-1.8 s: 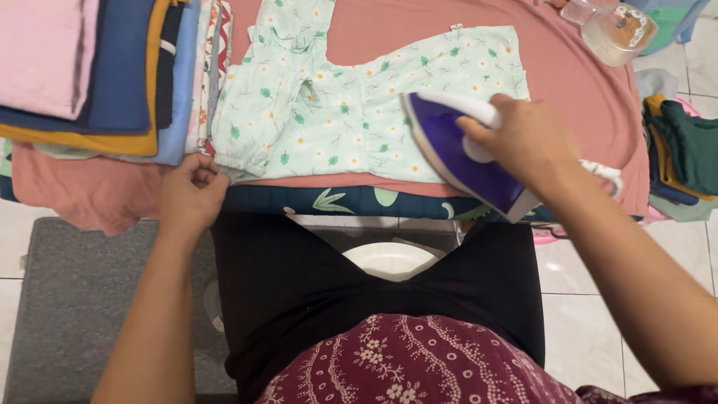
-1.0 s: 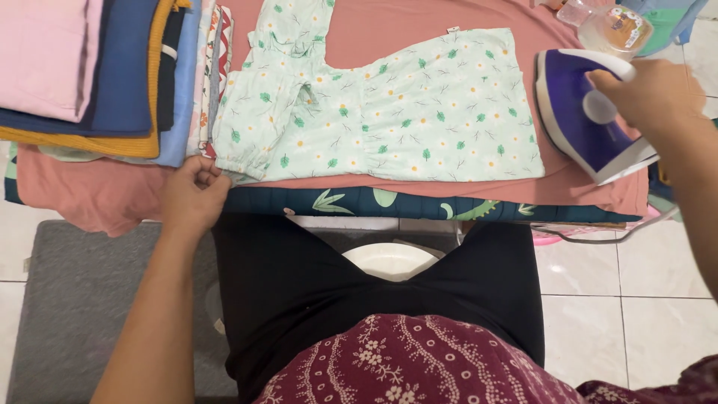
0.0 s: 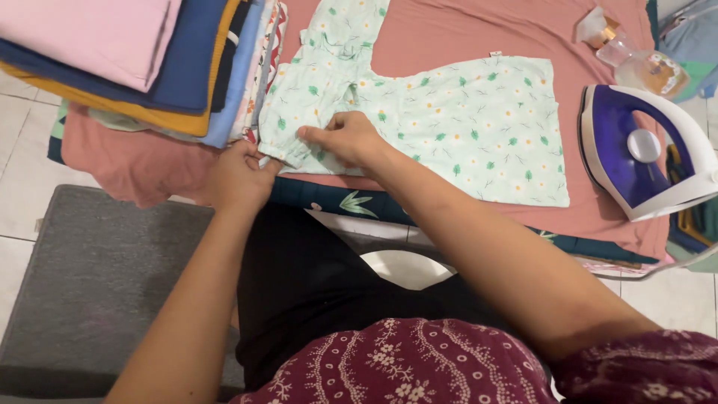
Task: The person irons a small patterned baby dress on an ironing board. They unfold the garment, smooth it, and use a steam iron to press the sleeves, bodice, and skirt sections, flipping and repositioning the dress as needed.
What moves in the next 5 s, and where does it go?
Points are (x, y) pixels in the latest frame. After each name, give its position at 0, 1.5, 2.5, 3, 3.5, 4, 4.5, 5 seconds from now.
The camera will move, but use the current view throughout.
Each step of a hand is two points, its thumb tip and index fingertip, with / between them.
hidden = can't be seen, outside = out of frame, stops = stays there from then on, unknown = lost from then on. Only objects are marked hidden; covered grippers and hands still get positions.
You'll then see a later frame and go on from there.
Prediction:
purple and white steam iron: (644, 148) (644, 148) (644, 148) (644, 148) (625, 143) (598, 105) (369, 123) (353, 151)
left hand: (284, 164)/(260, 164) (286, 158)/(286, 152) (379, 164)/(375, 124) (373, 150)/(374, 135) (290, 135)/(304, 114) (263, 165)/(264, 146) (256, 160)/(252, 154) (251, 161)/(248, 159)
right hand: (303, 130)/(326, 144) (453, 136)/(470, 134) (455, 149)/(464, 118) (595, 122)/(621, 104) (643, 139)/(673, 130) (614, 115)/(609, 72) (376, 115)/(366, 86) (361, 145)/(349, 127)

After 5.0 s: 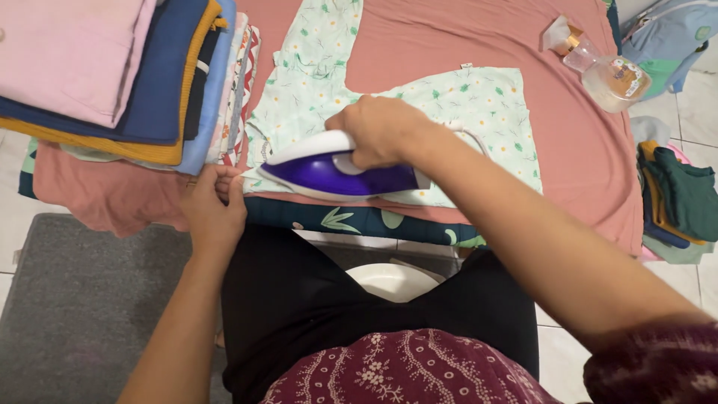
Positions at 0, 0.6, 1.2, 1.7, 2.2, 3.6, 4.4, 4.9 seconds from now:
purple and white steam iron: (342, 167) (361, 152) (415, 140) (417, 138) (455, 116) (519, 98) (601, 134) (609, 142)
left hand: (240, 177)/(237, 175) (236, 177)/(232, 172) (238, 176)/(233, 172) (238, 176)/(233, 172) (302, 171)/(299, 156) (331, 131)/(323, 96) (331, 131)/(324, 97) (323, 124)/(316, 105)
right hand: (350, 159)/(337, 141) (366, 143)/(371, 123) (422, 131)/(429, 111) (432, 128)/(426, 107) (454, 104)/(460, 98) (518, 89)/(532, 68) (605, 129)/(622, 132) (588, 118)/(646, 80)

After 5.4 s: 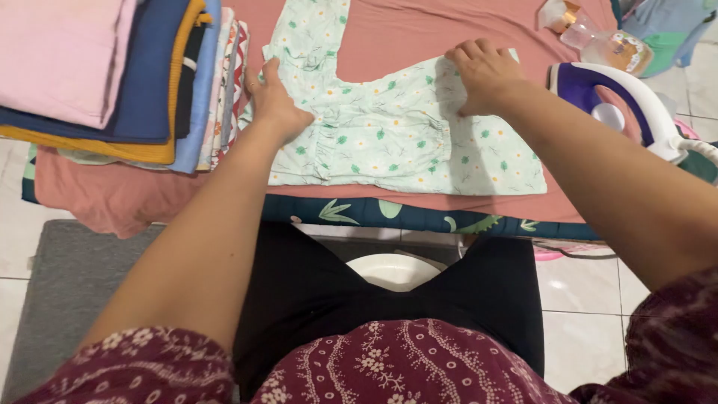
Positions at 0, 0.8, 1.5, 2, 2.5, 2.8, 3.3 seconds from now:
mint floral baby dress: (384, 128) (390, 132) (392, 143) (388, 141) (387, 145) (386, 147) (394, 149)
left hand: (314, 118)/(271, 58) (304, 79)/(294, 63) (282, 139)/(277, 119) (264, 136)/(266, 129) (288, 115)/(280, 112) (286, 143)/(290, 138) (275, 150)/(290, 147)
right hand: (465, 113)/(449, 52) (473, 112)/(469, 83) (485, 149)/(490, 131) (509, 171)/(500, 159) (494, 170)/(484, 163) (444, 138)/(442, 134) (401, 126)/(399, 123)

